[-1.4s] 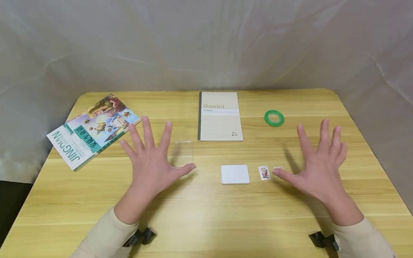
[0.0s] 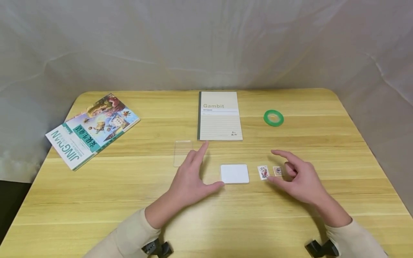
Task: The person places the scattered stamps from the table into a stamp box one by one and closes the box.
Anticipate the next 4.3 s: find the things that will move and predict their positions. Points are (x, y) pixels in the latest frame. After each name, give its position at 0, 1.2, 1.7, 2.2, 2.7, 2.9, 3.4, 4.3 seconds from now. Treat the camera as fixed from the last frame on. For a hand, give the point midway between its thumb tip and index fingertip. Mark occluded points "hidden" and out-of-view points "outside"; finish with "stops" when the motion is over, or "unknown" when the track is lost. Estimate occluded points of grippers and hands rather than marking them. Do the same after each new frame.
white stamp with red figure: (263, 172) (264, 172) (263, 172) (263, 173) (263, 172) (263, 172) (258, 172) (242, 173)
left hand: (217, 163) (224, 173) stops
right hand: (270, 166) (266, 173) (265, 174) (265, 175) (265, 174) (265, 174) (260, 174) (244, 175)

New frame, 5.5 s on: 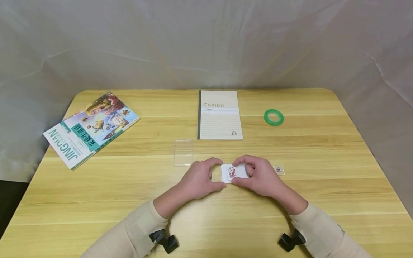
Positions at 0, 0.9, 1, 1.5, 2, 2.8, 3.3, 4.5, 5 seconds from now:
right hand: (234, 174) (233, 174) (233, 174) (238, 174) (252, 172) (269, 172) (275, 173) (280, 174) (279, 173)

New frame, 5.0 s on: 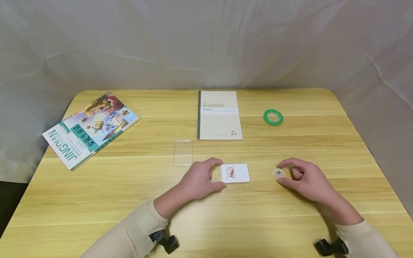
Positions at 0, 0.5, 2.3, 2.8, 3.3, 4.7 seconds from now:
orange stamp with round emblem: (278, 173) (278, 172) (277, 171) (268, 171) (257, 171) (244, 172)
right hand: (279, 173) (278, 172) (279, 172) (270, 172) (259, 172) (246, 172)

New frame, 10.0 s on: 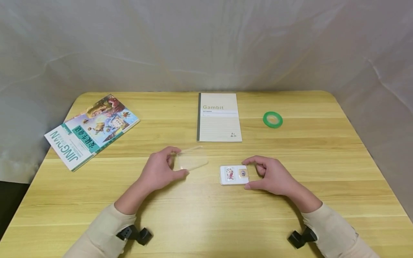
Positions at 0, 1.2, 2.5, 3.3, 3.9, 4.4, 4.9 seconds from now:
clear plastic box lid: (192, 158) (216, 160) (233, 169) (235, 172) (237, 176) (236, 170) (235, 159)
left hand: (186, 162) (207, 164) (226, 171) (228, 174) (228, 177) (228, 170) (230, 166)

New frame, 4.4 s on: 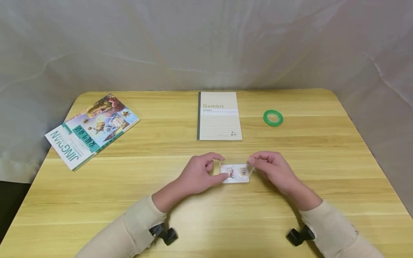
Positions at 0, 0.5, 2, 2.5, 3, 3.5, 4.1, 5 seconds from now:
clear plastic box lid: (236, 169) (235, 158) (236, 154) (237, 160) (236, 165) (235, 169) (235, 172) (235, 173)
right hand: (250, 162) (247, 162) (249, 159) (249, 164) (250, 166) (249, 171) (248, 173) (247, 174)

